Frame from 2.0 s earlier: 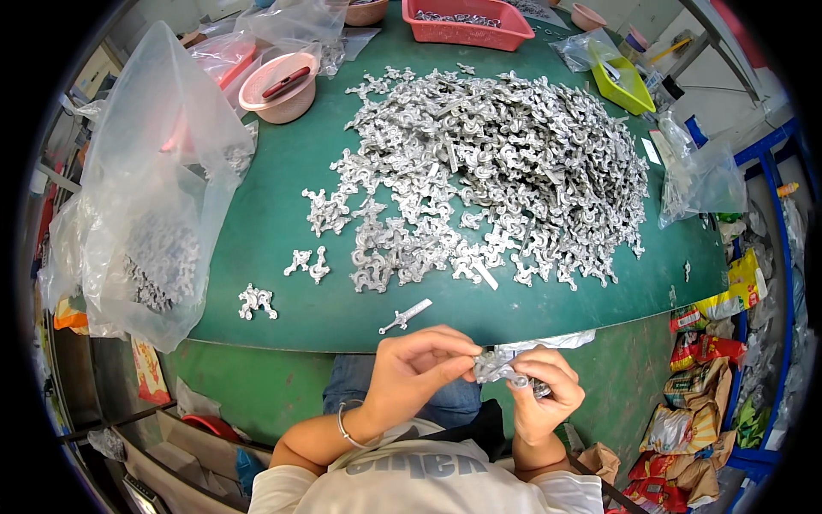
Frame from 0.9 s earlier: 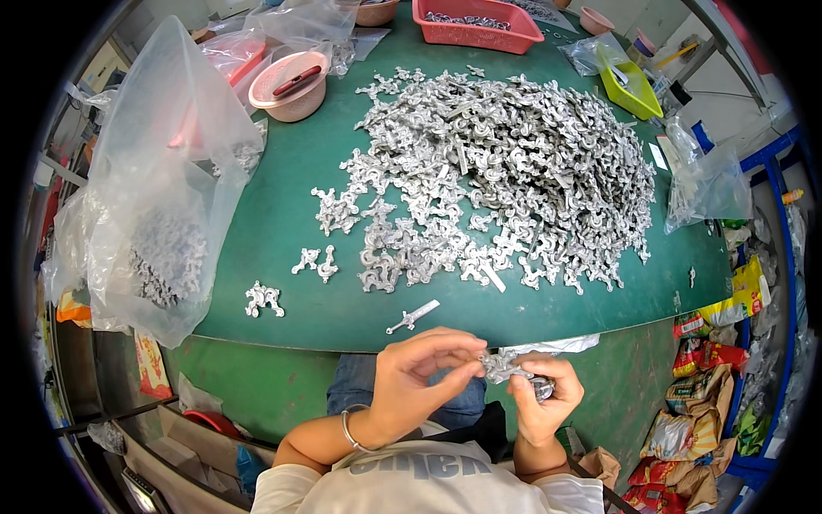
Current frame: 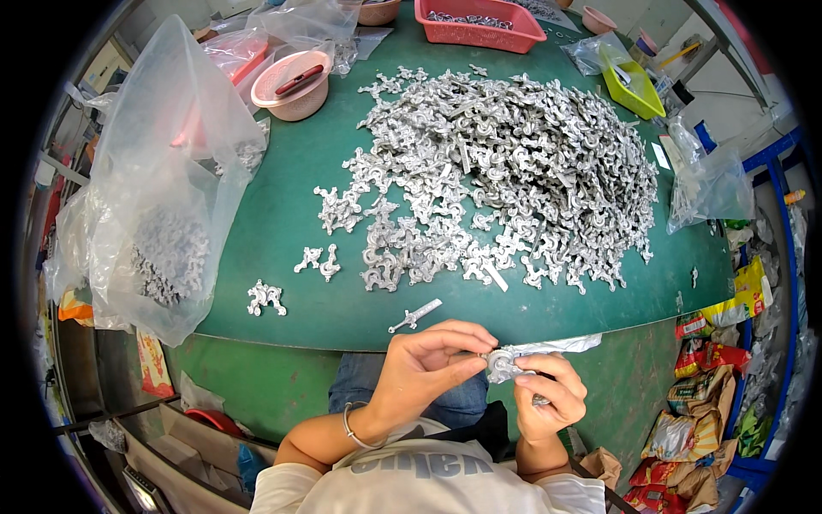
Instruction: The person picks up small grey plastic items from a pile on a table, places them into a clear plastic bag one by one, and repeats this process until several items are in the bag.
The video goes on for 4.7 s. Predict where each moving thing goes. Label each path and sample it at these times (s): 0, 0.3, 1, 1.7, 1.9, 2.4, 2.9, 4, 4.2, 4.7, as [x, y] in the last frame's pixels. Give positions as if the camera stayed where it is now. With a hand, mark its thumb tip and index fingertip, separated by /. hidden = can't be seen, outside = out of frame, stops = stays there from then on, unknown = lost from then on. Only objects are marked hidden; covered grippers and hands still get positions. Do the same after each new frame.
bunch of small grey parts: [541, 394] [543, 393] [544, 360] [507, 296] [534, 332] [548, 372] [561, 404] [563, 424] stops
grey cross-shaped part: [477, 266] [477, 266] [477, 266] [480, 265] [478, 303] [492, 350] [510, 378] [509, 400] [519, 397] [515, 403]
left hand: [477, 367]/[488, 349] [480, 366]/[490, 348] [477, 352]/[486, 343] [449, 341]/[457, 331] [452, 335]/[454, 304] [469, 361]/[478, 340] [493, 384]/[505, 355] [514, 396]/[525, 370] [520, 393]/[534, 373] [511, 390]/[534, 374]
right hand: [512, 373]/[519, 373] [516, 367]/[524, 368] [572, 328]/[553, 342] [493, 284]/[500, 275] [504, 316]/[504, 313] [516, 361]/[519, 355] [526, 400]/[542, 385] [526, 425]/[550, 402] [543, 423]/[561, 402] [535, 427]/[558, 405]

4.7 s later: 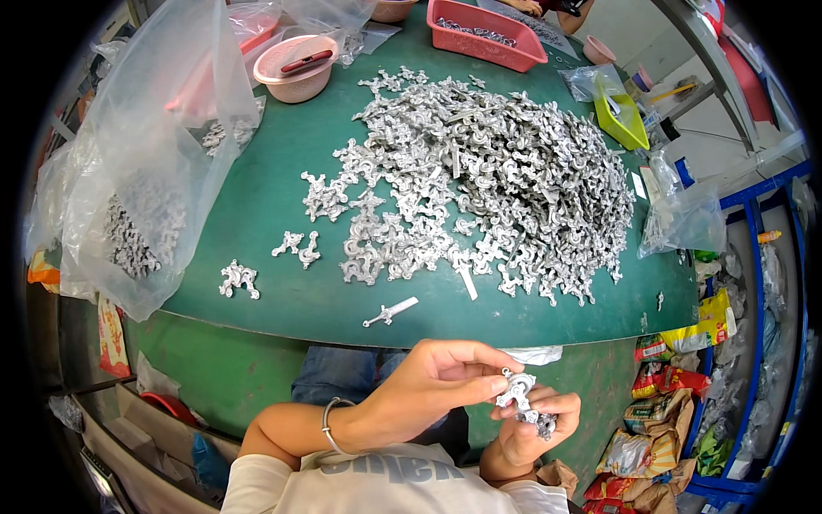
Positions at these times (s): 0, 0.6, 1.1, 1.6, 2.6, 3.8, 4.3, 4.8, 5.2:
bunch of small grey parts: [545, 424] [547, 388] [505, 371] [501, 371] [491, 373] [508, 394] stops
grey cross-shaped part: [518, 391] [539, 358] [367, 313] [320, 294] [247, 262] stops
grey cross-shaped part: [459, 257] [459, 257] [459, 257] [466, 256] [451, 343] [464, 367] stops
left hand: [496, 386]/[517, 372] [498, 364]/[508, 333] [357, 298]/[370, 288] [228, 262]/[229, 252] [432, 348]/[440, 323] [440, 380]/[453, 345] stops
right hand: [517, 424]/[536, 405] [556, 367]/[553, 369] [473, 361]/[474, 347] [470, 270]/[476, 259] [448, 361]/[467, 344] [461, 376]/[488, 356] stops

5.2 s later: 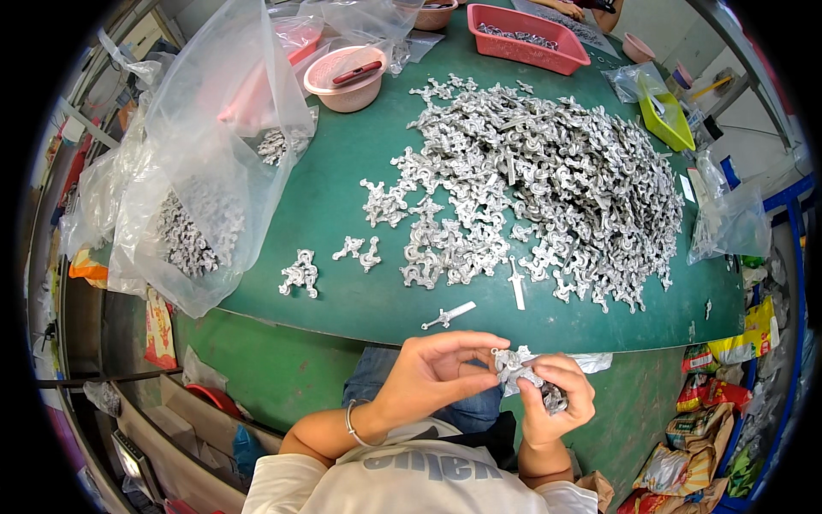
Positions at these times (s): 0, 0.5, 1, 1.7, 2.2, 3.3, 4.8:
bunch of small grey parts: [552, 397] [547, 399] [537, 385] [701, 335] hidden [559, 348] [552, 361]
grey cross-shaped part: [515, 366] [508, 365] [507, 348] [712, 321] [720, 319] [738, 313] [738, 313]
left hand: [490, 380]/[505, 343] [494, 376]/[511, 339] [486, 358]/[495, 319] [470, 326]/[480, 314] [468, 325]/[478, 322] [526, 358]/[535, 339] [511, 360]/[520, 348]
right hand: [512, 377]/[538, 366] [510, 374]/[535, 370] [503, 368]/[520, 355] [717, 322]/[712, 321] [730, 318]/[726, 320] [558, 368]/[564, 324] [559, 381]/[564, 316]

